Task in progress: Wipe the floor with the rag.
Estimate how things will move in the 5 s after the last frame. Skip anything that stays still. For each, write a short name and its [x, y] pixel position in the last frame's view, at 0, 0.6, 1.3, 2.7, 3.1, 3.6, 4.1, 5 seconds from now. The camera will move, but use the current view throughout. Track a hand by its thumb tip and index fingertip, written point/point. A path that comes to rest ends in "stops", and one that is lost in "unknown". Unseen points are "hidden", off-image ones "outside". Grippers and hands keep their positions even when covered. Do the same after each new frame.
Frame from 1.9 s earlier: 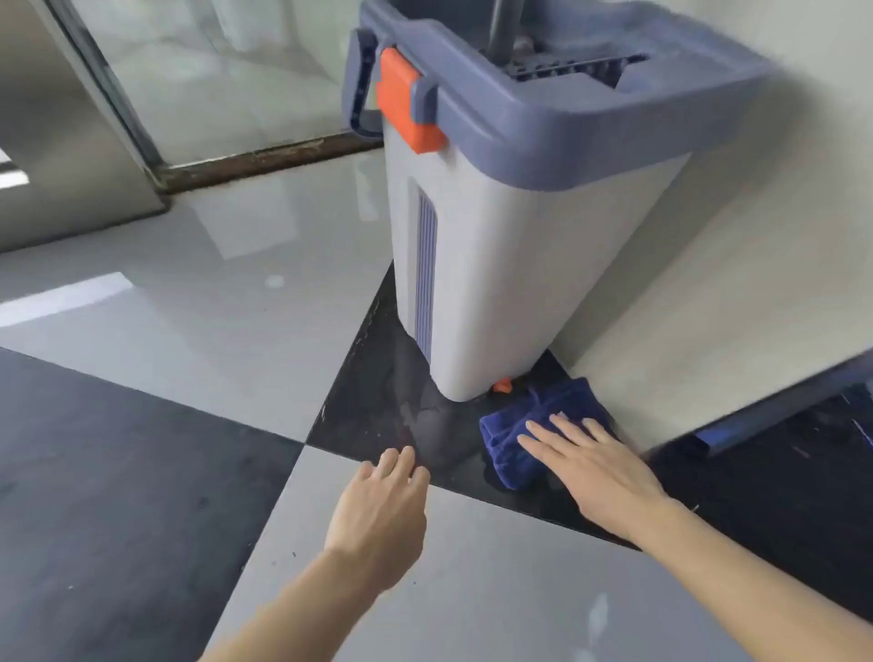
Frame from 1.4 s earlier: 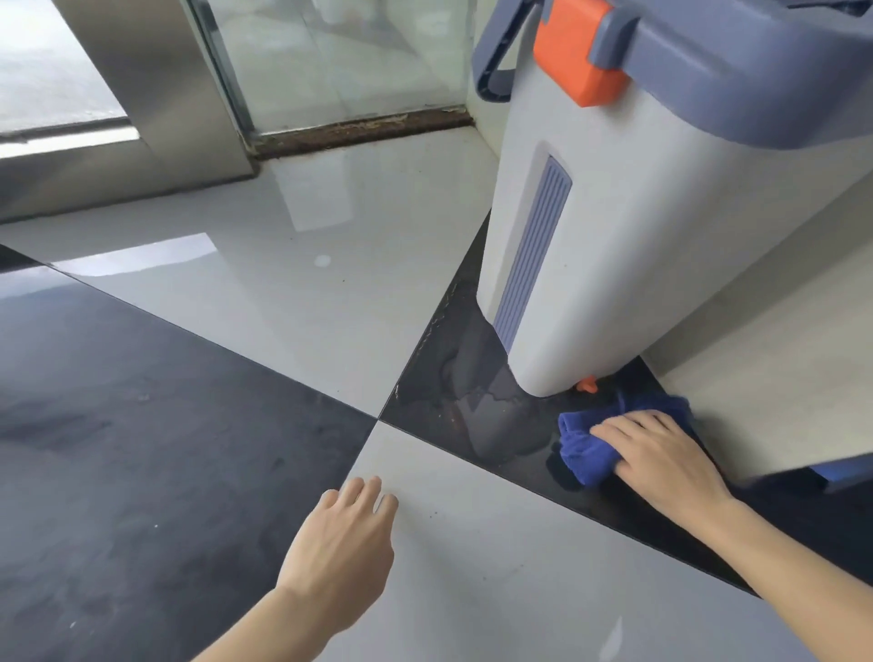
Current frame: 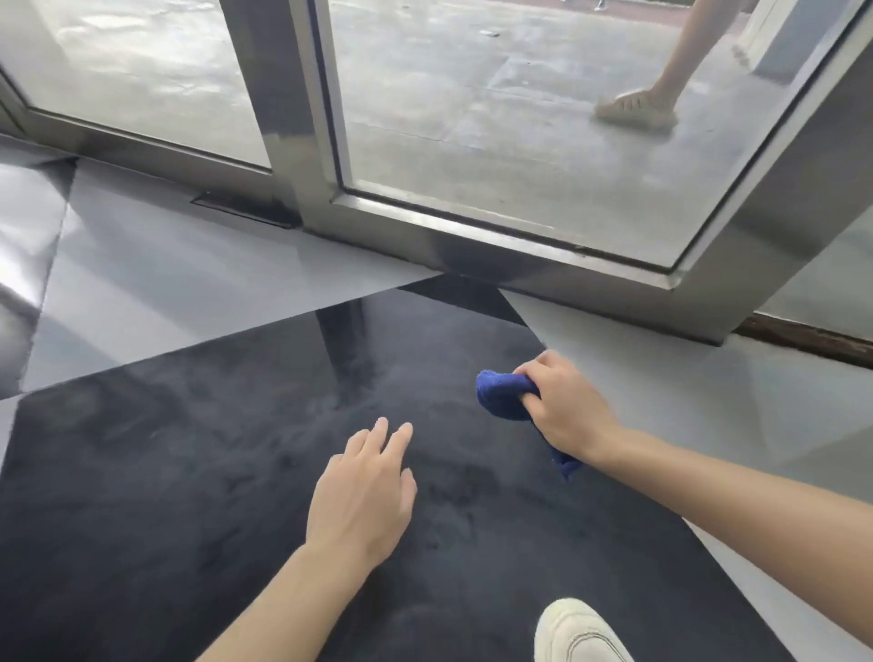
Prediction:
blue rag: [518, 405] [473, 312] [480, 302] [433, 293] [438, 331] [428, 347] [392, 302] [399, 382]
left hand: [411, 455]/[411, 404] [397, 387]/[387, 355] [408, 382]/[396, 360] [356, 402]/[334, 396] [356, 401]/[335, 394] [320, 427]/[299, 415] [315, 427]/[298, 413] [309, 455]/[299, 433]
right hand: [531, 379]/[515, 377] [472, 331]/[472, 312] [465, 315]/[457, 297] [414, 302]/[407, 284] [418, 344]/[411, 325] [417, 360]/[399, 346] [376, 310]/[366, 296] [388, 403]/[371, 389]

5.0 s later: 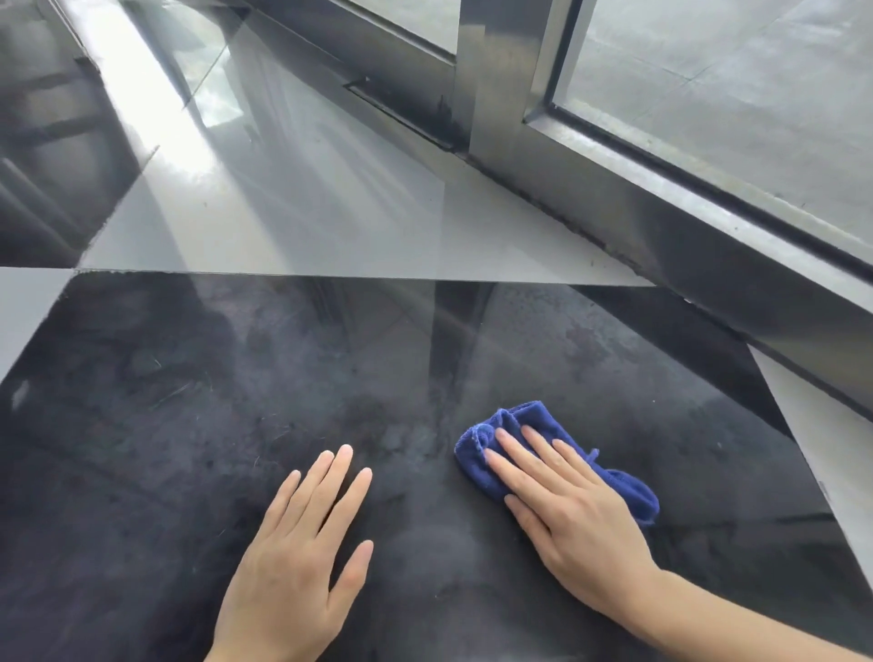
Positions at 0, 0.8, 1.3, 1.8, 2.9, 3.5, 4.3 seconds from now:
blue rag: [543, 461] [474, 364] [466, 478] [420, 324] [374, 379] [339, 324] [275, 331]
left hand: [366, 531]/[365, 472] [358, 536]/[362, 471] [246, 512]/[247, 458] [203, 517]/[198, 467] [197, 522]/[186, 469] [197, 523]/[181, 473] [136, 536]/[91, 510]
right hand: [512, 487]/[491, 445] [439, 384]/[431, 348] [430, 506]/[409, 469] [387, 334]/[379, 301] [343, 399]/[329, 368] [308, 345]/[297, 313] [241, 352]/[230, 321]

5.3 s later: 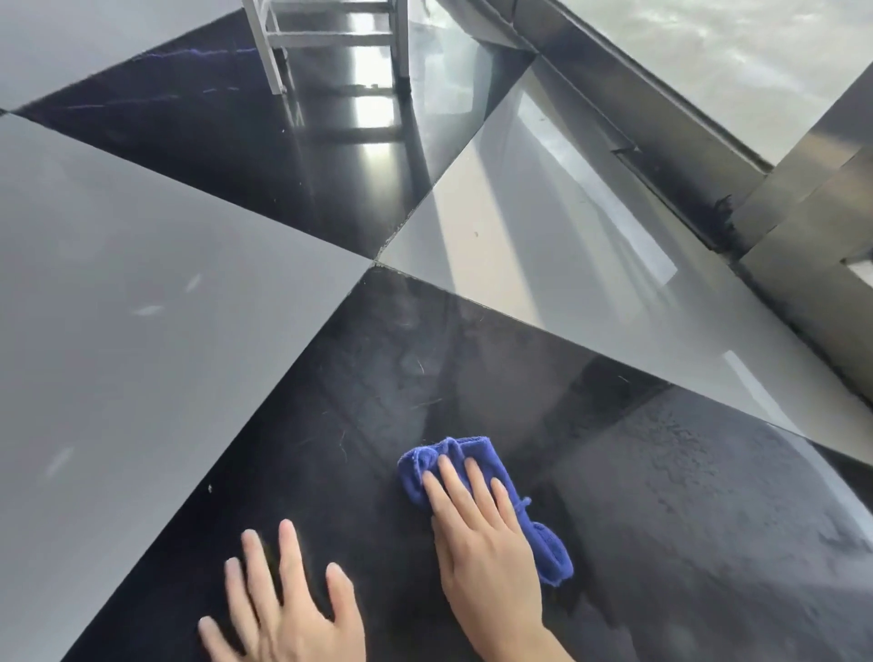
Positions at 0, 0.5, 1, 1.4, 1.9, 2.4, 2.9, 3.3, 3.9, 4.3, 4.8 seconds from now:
blue rag: [480, 500] [469, 351] [446, 385] [433, 489] [427, 375] [411, 338] [382, 430] [378, 339] [355, 355] [351, 441] [453, 507]
right hand: [452, 528]/[428, 482] [439, 360]/[434, 331] [415, 396]/[408, 368] [401, 516]/[383, 480] [398, 381]/[387, 359] [382, 349]/[375, 326] [354, 448]/[338, 423] [350, 347]/[340, 327] [333, 380]/[311, 362] [350, 486]/[315, 477] [453, 563]/[405, 525]

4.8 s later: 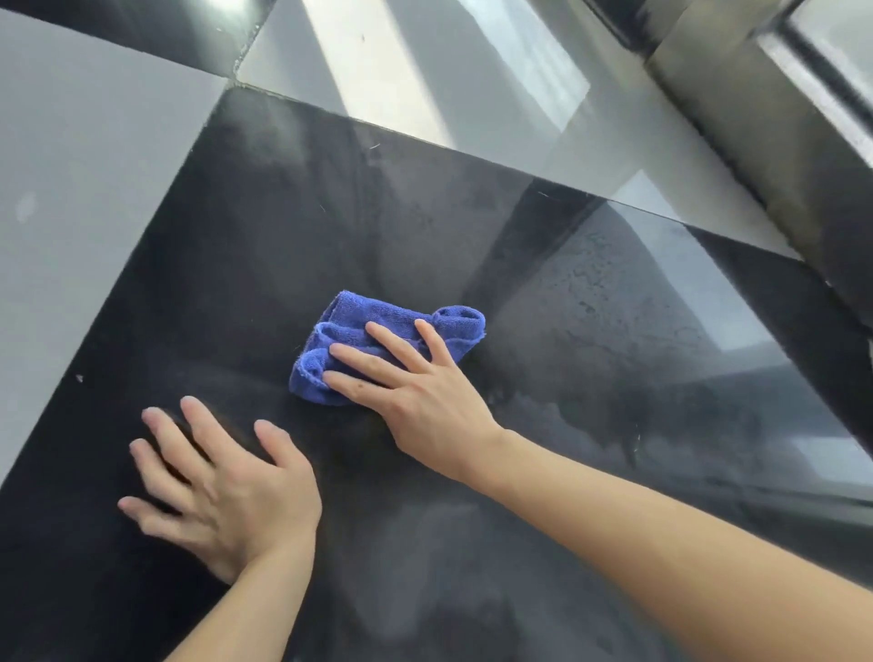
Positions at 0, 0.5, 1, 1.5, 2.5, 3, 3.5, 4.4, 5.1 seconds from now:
blue rag: [382, 344] [484, 366] [641, 432] [796, 491] outside outside [852, 616] [802, 637] outside
left hand: [263, 430]/[190, 407] [264, 421]/[197, 402] [479, 475]/[462, 424] [585, 549]/[540, 483] [612, 581]/[569, 520] [611, 600]/[575, 536] [585, 639]/[598, 531] [504, 647]/[529, 547] outside/[535, 601]
right hand: [391, 395]/[334, 370] [497, 411]/[451, 389] [625, 476]/[600, 435] [766, 503]/[764, 459] [857, 578]/[857, 529] outside [809, 617]/[799, 560] [746, 614]/[765, 564] [710, 641]/[718, 587]

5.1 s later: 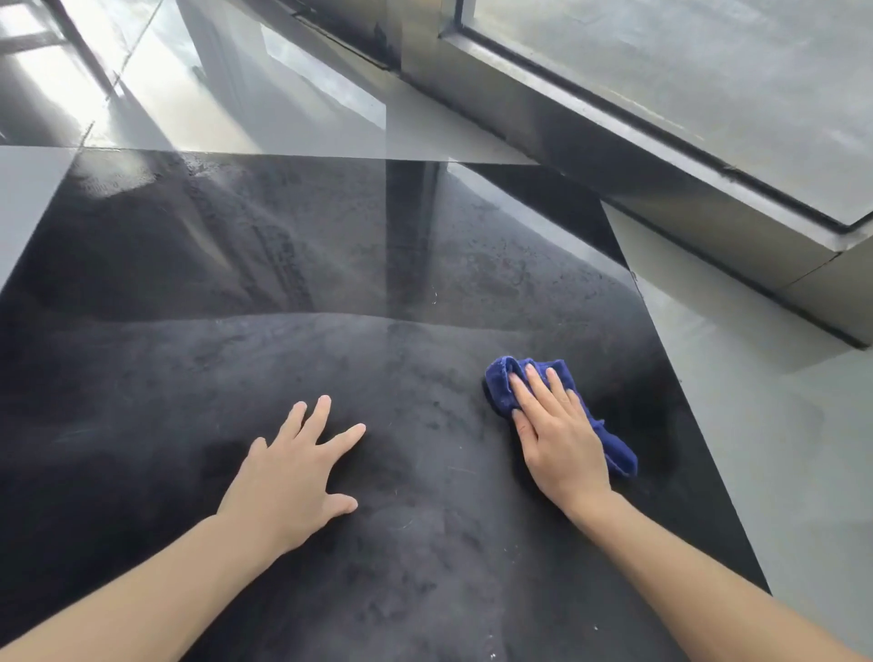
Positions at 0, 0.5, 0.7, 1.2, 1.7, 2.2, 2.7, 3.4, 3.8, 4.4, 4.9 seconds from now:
blue rag: [554, 407] [536, 341] [525, 386] [511, 442] [468, 332] [461, 394] [431, 414] [375, 331] [377, 445] [345, 388] [322, 334]
left hand: [363, 486]/[368, 409] [328, 499]/[357, 409] [324, 501]/[351, 403] [332, 507]/[333, 415] [330, 514]/[330, 423] [290, 493]/[278, 403] [271, 496]/[247, 405] [286, 440]/[255, 363] [218, 460]/[168, 387] [213, 478]/[155, 393] [205, 481]/[161, 391]
right hand: [518, 409]/[514, 371] [502, 341]/[501, 310] [490, 393]/[485, 356] [477, 456]/[465, 417] [435, 333]/[430, 304] [428, 417]/[419, 386] [401, 441]/[383, 411] [342, 356]/[325, 323] [350, 491]/[320, 455] [306, 402]/[284, 371] [279, 341]/[264, 310]

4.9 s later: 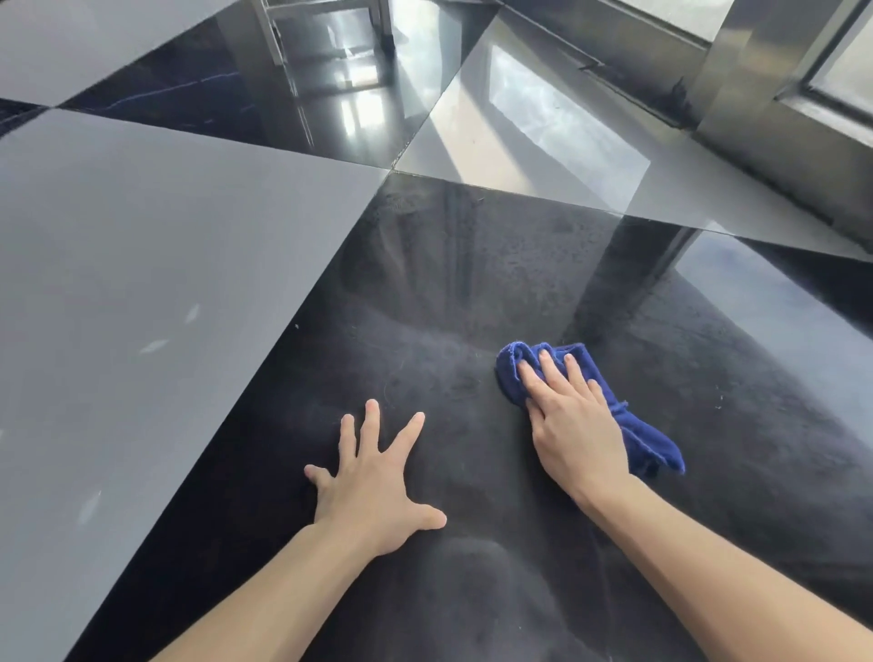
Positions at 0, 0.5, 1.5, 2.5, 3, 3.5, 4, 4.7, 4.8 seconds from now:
blue rag: [581, 403] [537, 559] [521, 384] [468, 459] [451, 336] [408, 490] [396, 428] [386, 320] [373, 350]
left hand: [437, 513]/[420, 407] [382, 493]/[342, 422] [372, 501]/[354, 447] [278, 504]/[269, 456] [281, 505]/[270, 456] [268, 499]/[264, 459] [231, 481]/[228, 444] stops
right hand: [535, 394]/[524, 356] [494, 584]/[469, 535] [475, 375]/[468, 342] [426, 461]/[405, 429] [411, 330]/[403, 306] [358, 516]/[335, 465] [354, 442]/[333, 408] [342, 323]/[332, 299] [327, 353]/[313, 328]

